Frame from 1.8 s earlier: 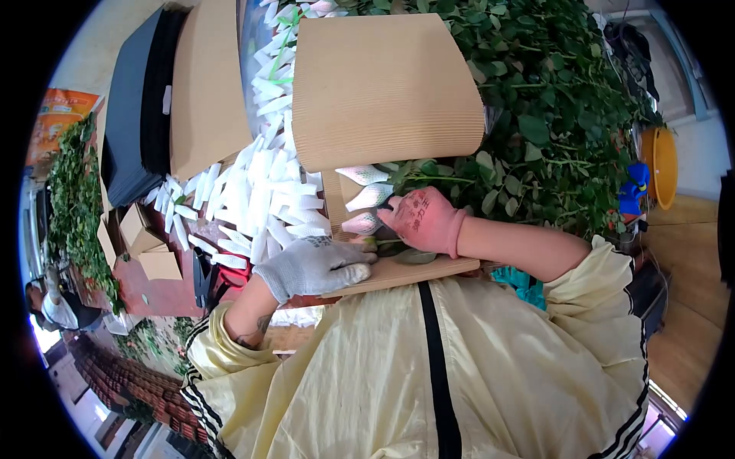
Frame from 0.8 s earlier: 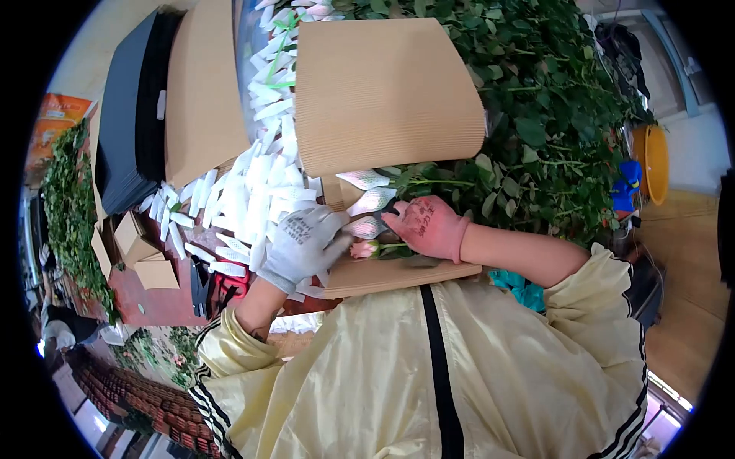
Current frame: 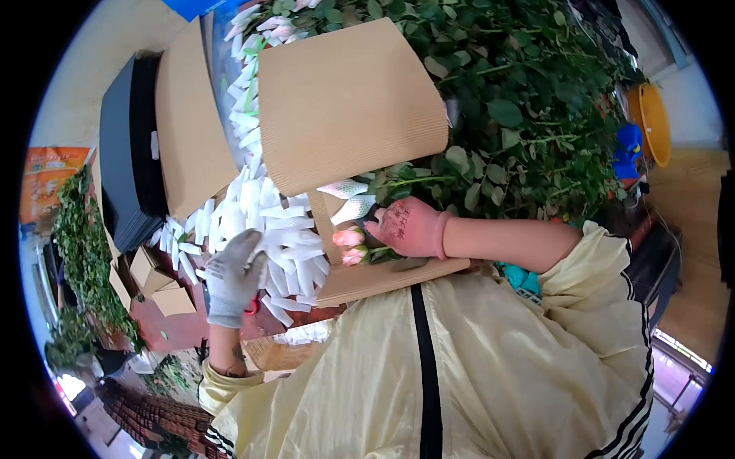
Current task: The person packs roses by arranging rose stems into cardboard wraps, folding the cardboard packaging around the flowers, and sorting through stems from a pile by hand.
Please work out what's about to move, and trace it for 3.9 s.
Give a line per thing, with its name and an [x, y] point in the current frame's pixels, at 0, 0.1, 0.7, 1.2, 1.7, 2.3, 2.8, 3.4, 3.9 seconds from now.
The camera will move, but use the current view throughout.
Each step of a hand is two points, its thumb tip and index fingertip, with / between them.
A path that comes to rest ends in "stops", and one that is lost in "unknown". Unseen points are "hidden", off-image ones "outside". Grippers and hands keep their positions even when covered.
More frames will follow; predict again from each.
white foam net sleeve: [342, 188] [342, 188] [342, 188] [342, 188] [342, 188] [342, 188] [342, 188] [342, 188] [261, 216]
left hand: [260, 251]/[258, 232] [308, 272]/[312, 249] [346, 274]/[352, 252] [347, 271]/[354, 250] [327, 230]/[327, 218] [340, 261]/[349, 243] [342, 254]/[345, 227] [331, 244]/[332, 217] [271, 217]/[268, 203]
right hand: [389, 234]/[373, 223] [387, 238]/[372, 226] [385, 221]/[384, 202] [377, 225]/[371, 208] [379, 219]/[371, 207] [376, 213]/[377, 207] [369, 207]/[363, 191] [377, 199]/[359, 186] [370, 193]/[363, 184]

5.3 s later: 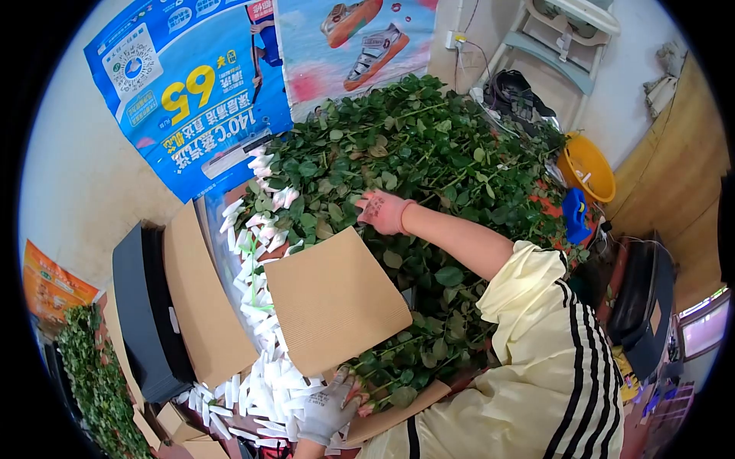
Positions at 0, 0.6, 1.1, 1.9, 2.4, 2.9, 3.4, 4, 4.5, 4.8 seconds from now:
leafy rose stem: [345, 207] [462, 20] [592, 35] [380, 172] hidden hidden hidden hidden hidden hidden
left hand: [358, 400]/[350, 378] [357, 401]/[349, 379] [363, 410]/[358, 397] [359, 399]/[351, 379] [362, 398]/[357, 379] [373, 390]/[361, 373] [374, 391]/[359, 371] [362, 393]/[353, 376] [351, 393]/[347, 376] [352, 394]/[343, 374]
right hand: [375, 220]/[363, 217] [472, 28]/[475, 17] [601, 50]/[609, 43] [417, 161]/[411, 153] [309, 204]/[310, 202] [317, 166]/[310, 155] [312, 119]/[325, 104] [342, 201]/[337, 195] [296, 156]/[291, 145] [310, 166]/[302, 159]

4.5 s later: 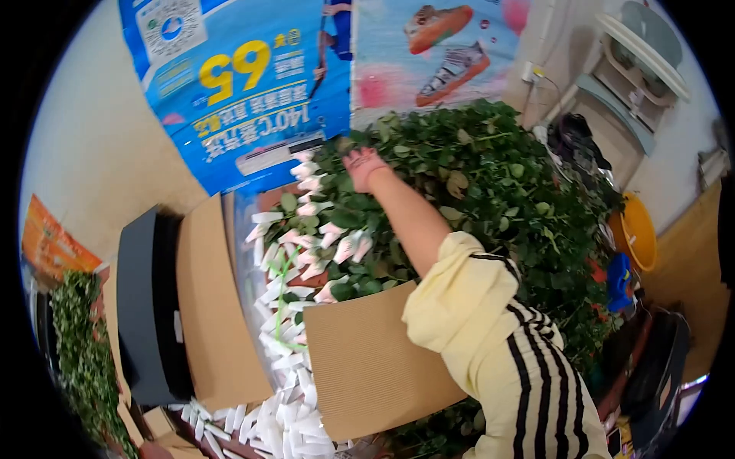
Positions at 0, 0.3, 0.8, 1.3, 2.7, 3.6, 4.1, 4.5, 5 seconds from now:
bunch of netted roses: [350, 184] [355, 186] [399, 49] [395, 272] hidden hidden hidden hidden hidden
left hand: outside/[380, 441] outside/[378, 442] outside/[378, 441] outside/[376, 437] outside/[379, 445] outside outside outside outside
right hand: [353, 171]/[348, 157] [368, 188]/[359, 177] [395, 79]/[395, 63] [433, 274]/[425, 264] outside [409, 447]/[392, 449] [457, 452]/outside [462, 442]/[480, 452] [485, 433]/[484, 439]

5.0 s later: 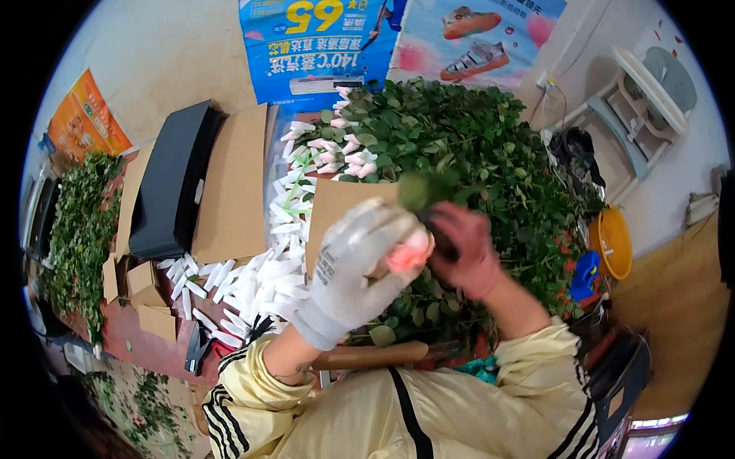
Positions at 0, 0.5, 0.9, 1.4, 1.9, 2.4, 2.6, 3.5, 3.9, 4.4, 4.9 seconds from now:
single pink rose: [413, 247] [612, 148] [362, 289] [338, 289] stops
left hand: [404, 272]/[405, 221] [330, 320]/[333, 298] [348, 322]/[344, 298] [354, 338]/[347, 304] [354, 340]/[343, 308] [354, 341]/[344, 310] [354, 342]/[343, 310] [334, 317]/[340, 306] [340, 319]/[341, 309] [340, 352]/[341, 347] [324, 332]/[338, 328]
right hand: [431, 244]/[427, 215] [638, 201]/[634, 161] [387, 288]/[374, 277] [362, 301]/[344, 289] [361, 295]/[351, 285] [360, 297]/[347, 286] [359, 296]/[349, 285] [365, 324]/[364, 315] [361, 344]/[364, 333] [365, 333]/[366, 325] [365, 326]/[367, 320]

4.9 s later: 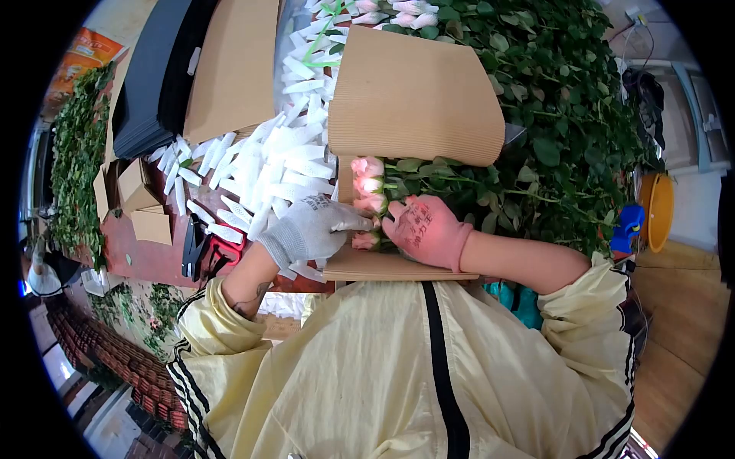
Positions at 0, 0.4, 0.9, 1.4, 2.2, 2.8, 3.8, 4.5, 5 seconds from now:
corrugated cardboard wrap: [413, 101] [413, 101] [413, 101] [413, 101] [413, 101] [413, 101] [413, 101] [411, 177] [411, 180]
left hand: [346, 231]/[366, 225] [344, 233]/[371, 225] [345, 238]/[371, 224] [337, 243]/[353, 233] [335, 239]/[350, 226] [338, 237]/[352, 226] [360, 219]/[364, 193] [338, 260]/[275, 134] [352, 307]/[366, 259]
right hand: [402, 224]/[405, 217] [389, 245]/[388, 229] [398, 246]/[399, 230] [401, 201]/[398, 180] [407, 222]/[397, 197] [423, 198]/[418, 172] [403, 187]/[395, 163] [587, 186]/[540, 162] [379, 249]/[358, 222]

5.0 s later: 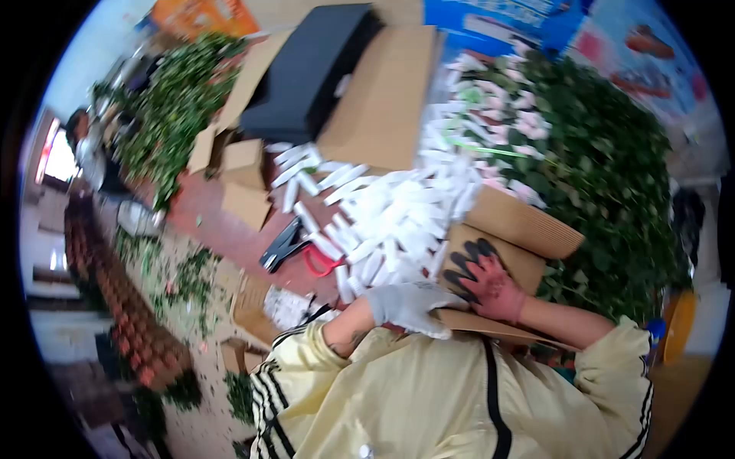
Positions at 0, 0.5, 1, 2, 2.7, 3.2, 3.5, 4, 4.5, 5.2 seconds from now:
small cardboard piece: [245, 205] [245, 205] [242, 199] [482, 285] [505, 281] [509, 288] [507, 297] [527, 283] stops
bunch of netted roses: hidden hidden hidden hidden hidden hidden hidden [558, 128] [604, 71] [577, 107]
left hand: [448, 337]/[465, 305] [264, 208]/[228, 214] [269, 207]/[230, 210] [465, 296]/[479, 292] [469, 323]/[467, 314] [467, 329]/[468, 313] [465, 327]/[466, 312] [447, 319]/[459, 307] [458, 309]/[465, 299] [462, 306]/[464, 303]
right hand: [466, 304]/[456, 278] [463, 304]/[455, 277] [464, 308]/[460, 282] [493, 294]/[495, 269] [515, 273]/[521, 274] [494, 273]/[502, 271] [495, 274]/[504, 273] [571, 138]/[569, 131] [613, 78]/[619, 67] [592, 111]/[592, 103]

